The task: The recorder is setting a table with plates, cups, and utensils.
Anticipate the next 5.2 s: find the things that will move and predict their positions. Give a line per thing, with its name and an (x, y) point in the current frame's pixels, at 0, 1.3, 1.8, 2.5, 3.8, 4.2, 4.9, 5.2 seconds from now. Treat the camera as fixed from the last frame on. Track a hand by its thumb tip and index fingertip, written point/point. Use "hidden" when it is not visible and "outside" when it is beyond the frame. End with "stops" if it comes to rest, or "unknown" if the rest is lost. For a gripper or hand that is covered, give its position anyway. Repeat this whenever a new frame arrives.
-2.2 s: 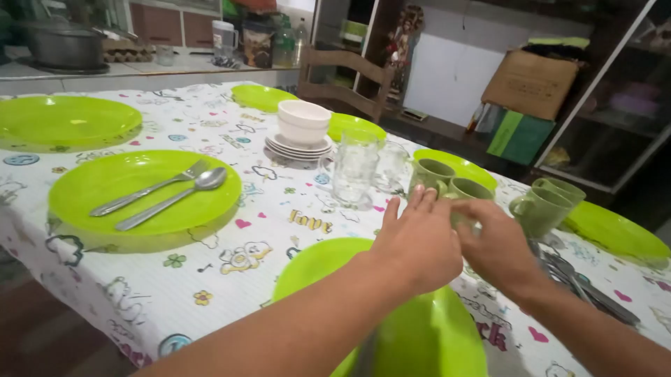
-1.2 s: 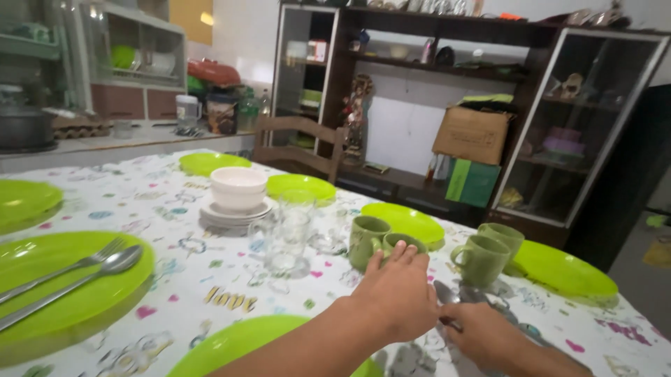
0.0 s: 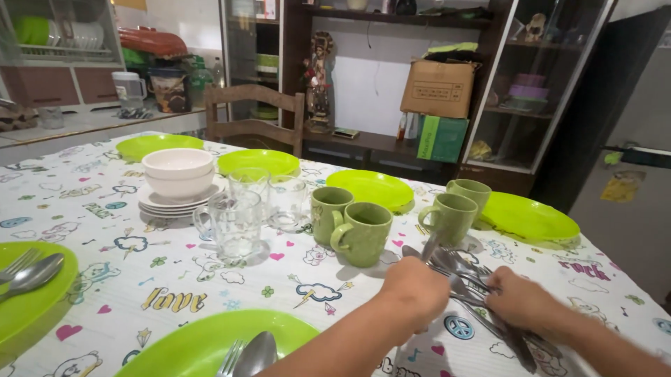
metal spoon: (427, 257) outside outside outside outside outside outside outside
metal fork: (493, 293) outside outside outside outside outside outside outside
left hand: (436, 282)/(430, 297) outside outside outside outside outside outside outside
right hand: (491, 300)/(492, 288) outside outside outside outside outside outside outside

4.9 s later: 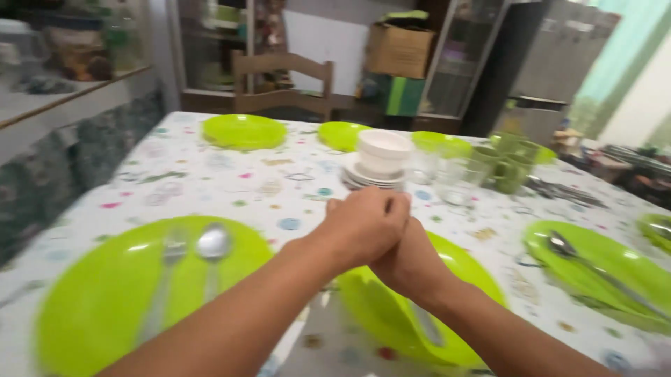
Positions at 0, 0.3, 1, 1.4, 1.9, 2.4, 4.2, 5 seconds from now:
left hand: (407, 200)/(399, 219) (545, 204)/(531, 226) outside/(670, 226) outside/(667, 191) (648, 174)/(628, 185) (641, 186)/(627, 195) (573, 181)/(559, 184) (552, 195)/(546, 202)
right hand: (360, 237)/(357, 221) (497, 251)/(489, 236) (631, 251)/(623, 246) (662, 203)/(652, 201) (638, 200)/(631, 198) (639, 188)/(624, 188) (581, 206)/(566, 208) (568, 162)/(554, 167)

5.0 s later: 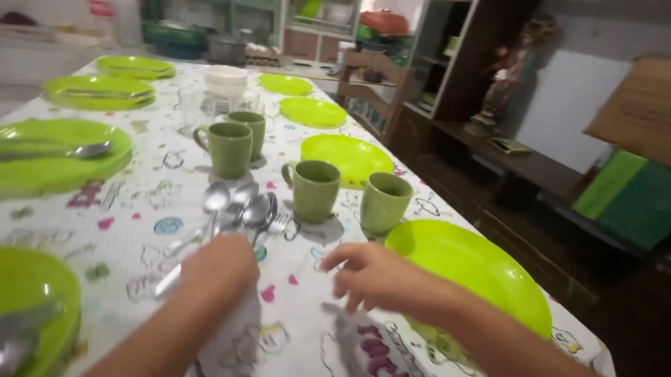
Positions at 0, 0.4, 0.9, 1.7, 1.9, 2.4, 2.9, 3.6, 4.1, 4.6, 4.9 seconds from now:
metal fork: hidden hidden (347, 247) (423, 239) stops
olive green mug: (385, 203) (385, 203) (385, 203) (385, 203) (385, 203) (359, 195) (345, 120) (260, 145) (255, 151) stops
lime green plate: (470, 278) (470, 278) (470, 278) (470, 278) (470, 278) (470, 278) (470, 278) (470, 278) (470, 278) (434, 247) (418, 250)
left hand: (242, 267)/(237, 269) (296, 297)/(275, 295) (395, 288)/(375, 278) (367, 250)/(353, 249) (365, 258)/(349, 249) (365, 257)/(345, 250) (281, 223)/(274, 229) (259, 252)/(248, 245) (249, 252)/(242, 248) (362, 253)/(347, 260) (342, 238)/(331, 246)
right hand: (337, 290)/(321, 274) (328, 274)/(323, 269) (362, 248)/(346, 252) (417, 217)/(409, 193) (365, 205)/(378, 157) (347, 200)/(363, 166) (329, 135)/(353, 99) (243, 143)/(267, 139) (303, 138)/(309, 127) (440, 232)/(428, 228) (424, 223)/(410, 214)

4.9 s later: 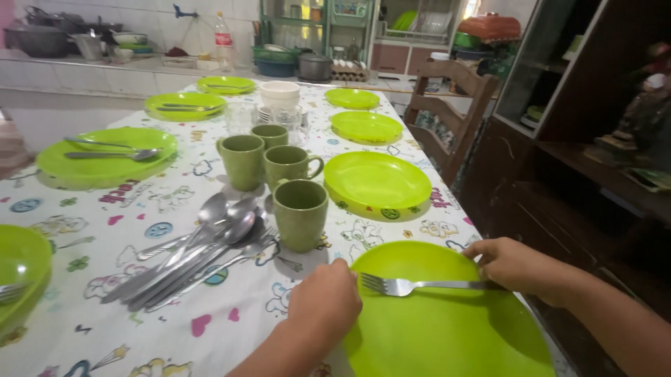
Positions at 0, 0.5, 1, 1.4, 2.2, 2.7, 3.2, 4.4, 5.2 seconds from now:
metal spoon: hidden hidden (191, 256) (209, 263) (441, 311) (438, 330) (422, 328) stops
metal spoon: hidden hidden hidden hidden hidden hidden hidden (201, 255) (305, 175)
left hand: (353, 279)/(342, 284) (241, 248)/(239, 248) (208, 259)/(212, 253) (223, 243)/(232, 248) (380, 278)/(381, 275) (405, 336)/(409, 325) (385, 306)/(388, 274) (220, 264)/(222, 251) (306, 168)/(318, 175)
right hand: (478, 279)/(464, 263) (413, 255)/(404, 238) (391, 283)/(388, 266) (380, 277)/(378, 267) (482, 307)/(479, 313) (448, 335)/(434, 315) (425, 282)/(418, 263) (358, 278)/(351, 269) (348, 205)/(332, 215)

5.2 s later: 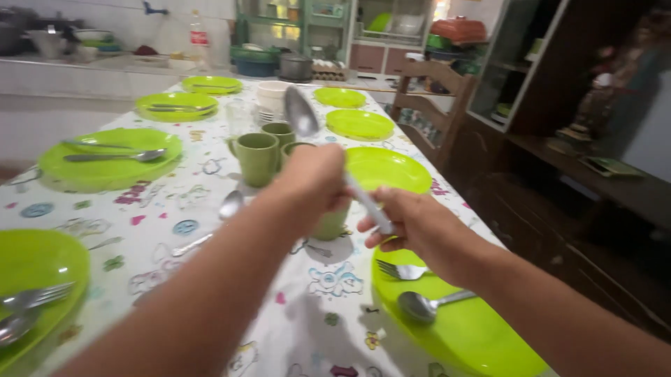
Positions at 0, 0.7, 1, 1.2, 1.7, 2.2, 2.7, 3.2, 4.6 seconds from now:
metal spoon: (335, 168) (475, 193) (485, 198) (460, 196) (411, 178) (386, 181) (380, 191) hidden (377, 191)
left hand: (338, 161)/(346, 167) (458, 188)/(463, 204) (463, 189)/(464, 206) (447, 189)/(442, 203) (402, 177)/(384, 179) (389, 195)/(366, 186) (383, 209)/(363, 206) (299, 175)/(287, 168) (375, 49)/(364, 46)
right hand: (382, 192)/(362, 203) (514, 197)/(505, 210) (528, 210)/(513, 215) (495, 204)/(481, 208) (441, 187)/(431, 187) (404, 178)/(385, 178) (394, 188)/(379, 188) (363, 168)/(347, 157) (384, 87)/(370, 85)

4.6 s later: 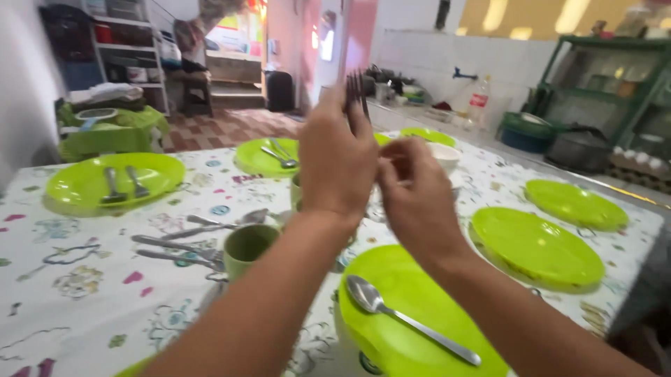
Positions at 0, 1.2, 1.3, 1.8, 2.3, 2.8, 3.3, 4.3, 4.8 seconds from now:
metal fork: (354, 131) (416, 301) stops
bunch of metal spoons and forks: (194, 241) (194, 241) (194, 241) (194, 241) (194, 241) (209, 239) (226, 245) (214, 132) (432, 208)
left hand: (358, 103)/(356, 98) (428, 337)/(385, 287) (426, 336)/(388, 285) (324, 220)/(331, 214) (203, 276)/(219, 241) (228, 256)/(243, 232) (236, 255)/(229, 244) (229, 131)/(230, 140) (436, 184)/(410, 191)
right hand: (377, 160)/(377, 154) (425, 304)/(410, 288) (425, 306)/(411, 289) (342, 238)/(336, 221) (248, 256)/(235, 228) (253, 260)/(249, 245) (247, 259)/(242, 237) (306, 204)/(298, 193) (453, 197)/(425, 230)

